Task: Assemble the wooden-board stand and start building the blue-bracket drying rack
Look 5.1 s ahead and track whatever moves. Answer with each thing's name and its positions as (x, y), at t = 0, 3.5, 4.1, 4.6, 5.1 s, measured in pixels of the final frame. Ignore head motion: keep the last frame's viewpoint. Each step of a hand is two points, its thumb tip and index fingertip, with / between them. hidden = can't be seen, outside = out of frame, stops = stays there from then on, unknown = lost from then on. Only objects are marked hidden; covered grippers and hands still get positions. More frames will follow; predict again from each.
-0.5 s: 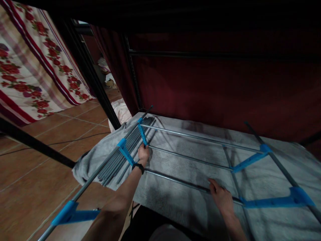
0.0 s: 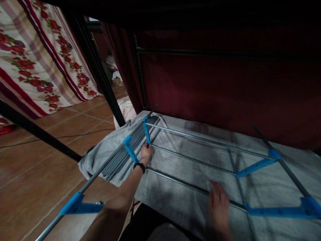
silver metal rod: hidden hidden (214, 122) (191, 169) (186, 178)
right hand: (211, 195)/(211, 184) (202, 200)/(196, 198) (202, 201)/(195, 198) (210, 200)/(205, 195) (222, 197)/(222, 191)

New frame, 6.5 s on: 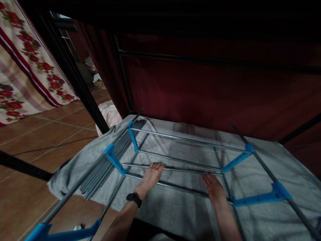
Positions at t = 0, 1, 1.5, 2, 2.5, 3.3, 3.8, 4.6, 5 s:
silver metal rod: (173, 169) (172, 168) (173, 167) (173, 166) (174, 166) (174, 164) stops
left hand: (162, 171)/(167, 168) (166, 171)/(167, 168) (163, 169)/(164, 168) (163, 167)/(164, 166) (161, 167)/(164, 165) (159, 165)/(161, 164) stops
right hand: (211, 176)/(211, 177) (201, 172)/(201, 171) (206, 172)/(206, 171) (206, 172)/(206, 171) (207, 171)/(207, 171) (208, 166)/(207, 166) (209, 165)/(210, 166) (210, 166)/(210, 166) (209, 165)/(208, 164)

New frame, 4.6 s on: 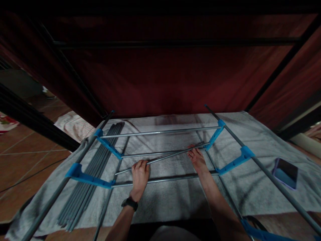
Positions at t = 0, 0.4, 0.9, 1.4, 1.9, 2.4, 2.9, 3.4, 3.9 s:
silver metal rod: (161, 159) (161, 158) (162, 159) (162, 155) (163, 151) (162, 150) (157, 152) (161, 151) hidden
drying rack frame with blue brackets: (166, 179) (166, 179) (166, 179) (166, 179) (166, 179) (167, 181) (161, 182) (160, 184) (158, 183)
left hand: (147, 165)/(149, 163) (147, 165)/(150, 162) (148, 165)/(150, 163) (146, 159)/(149, 156) (121, 162)/(113, 159) (120, 152)/(118, 149) (119, 152)/(118, 149) (121, 155)/(120, 151) (120, 154)/(119, 151)
right hand: (193, 150)/(194, 150) (193, 150)/(192, 148) (183, 155)/(180, 153) (180, 152)/(180, 152) (179, 149)/(180, 150) (180, 149)/(180, 150) (148, 155)/(146, 154) (118, 157)/(119, 157) unknown

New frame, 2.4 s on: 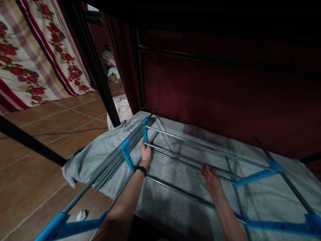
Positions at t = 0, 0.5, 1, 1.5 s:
drying rack frame with blue brackets: (188, 194) (182, 192) (179, 193) (177, 191)
right hand: (207, 168)/(206, 169) (176, 158)/(173, 157) (148, 147)/(148, 147) unknown

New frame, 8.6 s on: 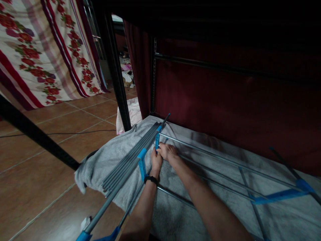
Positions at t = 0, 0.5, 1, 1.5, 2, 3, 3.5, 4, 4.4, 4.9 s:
silver metal rod: hidden (205, 171) (205, 172) (205, 172) (206, 173) (221, 178) stops
silver metal rod: (222, 158) (222, 158) (222, 158) (222, 158) (222, 158) (232, 162) (232, 163) (235, 165) stops
drying rack frame with blue brackets: (193, 206) (193, 205) (193, 205) (193, 206) (194, 206) (197, 210) (202, 214) (205, 216) stops

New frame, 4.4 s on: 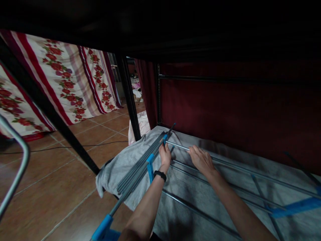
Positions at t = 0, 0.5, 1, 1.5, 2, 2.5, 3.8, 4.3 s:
silver metal rod: (236, 167) (236, 167) (235, 169) (236, 163) (224, 159) (212, 154) (204, 152) (202, 153)
drying rack frame with blue brackets: (211, 220) (210, 218) (210, 219) (210, 218) (206, 215) (214, 215) (214, 214) (210, 213)
left hand: (166, 143)/(166, 140) (166, 143)/(166, 140) (166, 143)/(166, 140) (166, 143)/(166, 140) (166, 145)/(163, 140) (187, 152)/(188, 142) (256, 171)/(256, 171) (256, 171)/(255, 171)
right hand: (189, 152)/(190, 153) (189, 152)/(189, 154) (187, 152)/(188, 154) (187, 150)/(188, 152) (187, 150)/(187, 149) (198, 152)/(193, 140) (314, 178)/(305, 178) (304, 175)/(295, 176)

